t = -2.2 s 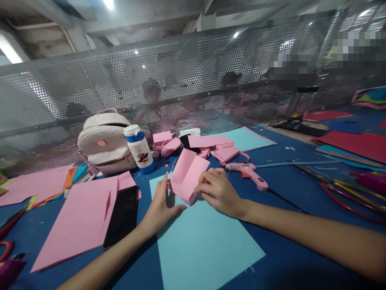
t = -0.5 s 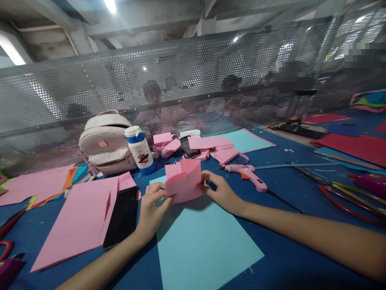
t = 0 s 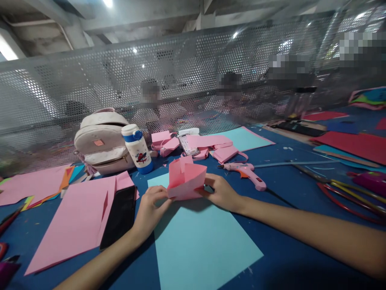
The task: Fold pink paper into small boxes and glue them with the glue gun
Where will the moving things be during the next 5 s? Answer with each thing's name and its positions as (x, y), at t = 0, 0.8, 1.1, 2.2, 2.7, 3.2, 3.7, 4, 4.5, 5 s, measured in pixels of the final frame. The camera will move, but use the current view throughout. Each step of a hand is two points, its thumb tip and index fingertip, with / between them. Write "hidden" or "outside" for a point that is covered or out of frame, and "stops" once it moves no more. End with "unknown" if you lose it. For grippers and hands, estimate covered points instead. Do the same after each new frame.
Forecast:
folded pink paper box: (186, 179) (184, 179) (183, 180) (177, 181) (178, 180) (178, 181) (178, 184) (182, 187) (184, 182) (187, 187)
left hand: (174, 195)/(176, 199) (174, 193)/(171, 205) (175, 195)/(170, 206) (168, 187)/(167, 192) (179, 205)/(176, 183) (175, 198)/(176, 190) (165, 182)/(168, 192) (169, 186)/(167, 175) (189, 215)/(164, 170) (192, 225)/(166, 172)
right hand: (195, 189)/(193, 189) (193, 189)/(199, 194) (193, 191)/(199, 194) (191, 197)/(197, 194) (193, 185)/(198, 189) (193, 186)/(198, 188) (191, 210)/(183, 186) (195, 210)/(189, 199) (192, 213)/(178, 197) (198, 210)/(180, 198)

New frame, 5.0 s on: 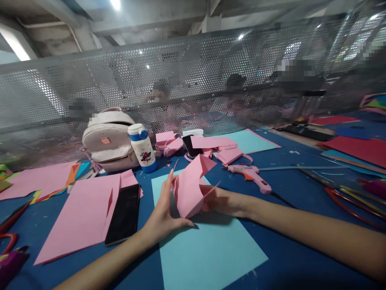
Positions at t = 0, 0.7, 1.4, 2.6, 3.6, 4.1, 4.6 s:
folded pink paper box: (192, 187) (186, 186) (185, 185) (186, 183) (189, 178) (196, 178) (197, 178)
left hand: (196, 225)/(171, 171) (195, 217)/(175, 173) (176, 190)/(164, 169) (191, 208)/(170, 171) (186, 201)/(184, 173) (185, 200)/(195, 182) (185, 199)/(197, 187)
right hand: (204, 210)/(186, 198) (193, 210)/(182, 200) (194, 207)/(183, 196) (194, 212)/(185, 184) (193, 207)/(187, 200) (194, 198)/(192, 184) (197, 190)/(200, 192)

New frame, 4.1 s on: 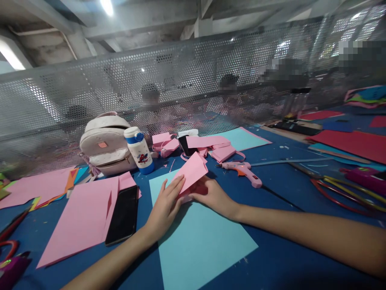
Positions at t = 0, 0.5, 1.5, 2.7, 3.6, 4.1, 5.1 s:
folded pink paper box: (190, 176) (190, 175) (190, 179) (191, 180) (192, 179) (188, 180) (177, 175)
left hand: (180, 196)/(188, 179) (180, 196)/(190, 184) (185, 205)/(188, 183) (179, 199)/(174, 176) (174, 191)/(170, 173) (179, 196)/(168, 168) (171, 190)/(171, 188)
right hand: (188, 194)/(186, 181) (190, 186)/(193, 188) (189, 194)/(190, 196) (189, 196)/(188, 195) (192, 193)/(184, 190) (197, 183)/(194, 189) (194, 181)/(195, 181)

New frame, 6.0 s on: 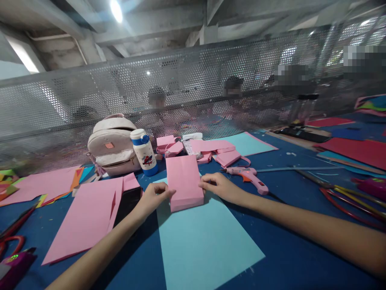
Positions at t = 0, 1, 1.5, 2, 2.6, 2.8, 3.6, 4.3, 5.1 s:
folded pink paper box: (185, 183) (183, 180) (185, 177) (187, 179) (186, 182) (187, 182) (187, 183) (184, 183) (176, 172)
left hand: (177, 189)/(169, 200) (175, 200)/(174, 170) (176, 202)/(186, 185) (179, 199)/(183, 185) (177, 197)/(180, 190) (179, 201)/(181, 190) (176, 200)/(179, 185) (175, 199)/(178, 184) (184, 196)/(159, 169)
right hand: (197, 183)/(205, 193) (194, 191)/(199, 193) (199, 181)/(203, 185) (196, 182)/(204, 188) (197, 183)/(204, 188) (196, 192)/(205, 190) (198, 186)/(204, 188) (198, 187)/(196, 176) (196, 203)/(183, 194)

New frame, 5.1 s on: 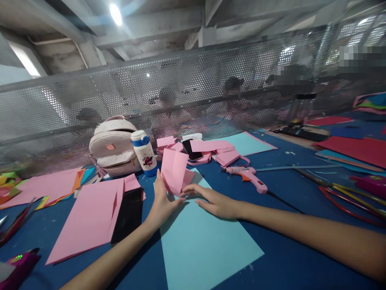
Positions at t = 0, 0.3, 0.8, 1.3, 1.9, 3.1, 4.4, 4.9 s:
folded pink paper box: (176, 172) (178, 175) (185, 177) (193, 178) (194, 179) (195, 180) (187, 184) (188, 182)
left hand: (184, 196)/(159, 169) (182, 195)/(161, 170) (191, 200)/(167, 169) (190, 200)/(191, 179) (186, 200)/(195, 184) (188, 199)/(168, 171) (183, 194)/(183, 195) (179, 194)/(182, 195)
right hand: (195, 202)/(183, 193) (193, 195)/(186, 193) (190, 199)/(193, 199) (191, 195)/(193, 200) (192, 196)/(187, 195) (195, 187)/(193, 195) (196, 191)/(192, 187) (203, 189)/(194, 187)

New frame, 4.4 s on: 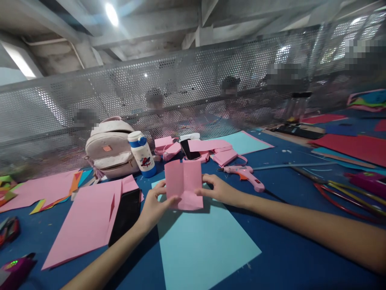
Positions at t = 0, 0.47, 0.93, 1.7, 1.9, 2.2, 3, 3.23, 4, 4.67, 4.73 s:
folded pink paper box: (184, 184) (186, 182) (186, 183) (187, 187) (188, 186) (187, 188) (188, 193) (189, 192) (188, 192) (192, 192) (192, 193)
left hand: (180, 195)/(181, 195) (176, 195)/(180, 195) (175, 195)/(177, 198) (179, 196)/(176, 210) (179, 198)/(175, 200) (190, 218)/(185, 182) (188, 217)/(194, 199) (186, 210)/(190, 202) (179, 194)/(177, 200) (189, 218)/(188, 192) (191, 222)/(188, 197)
right hand: (193, 191)/(190, 188) (200, 189)/(191, 187) (198, 192)/(194, 191) (195, 191)/(199, 193) (195, 188)/(199, 191) (194, 190)/(191, 193) (193, 200)/(194, 206) (193, 198)/(190, 200) (194, 193)/(197, 198) (196, 183)/(194, 184) (196, 183)/(195, 185)

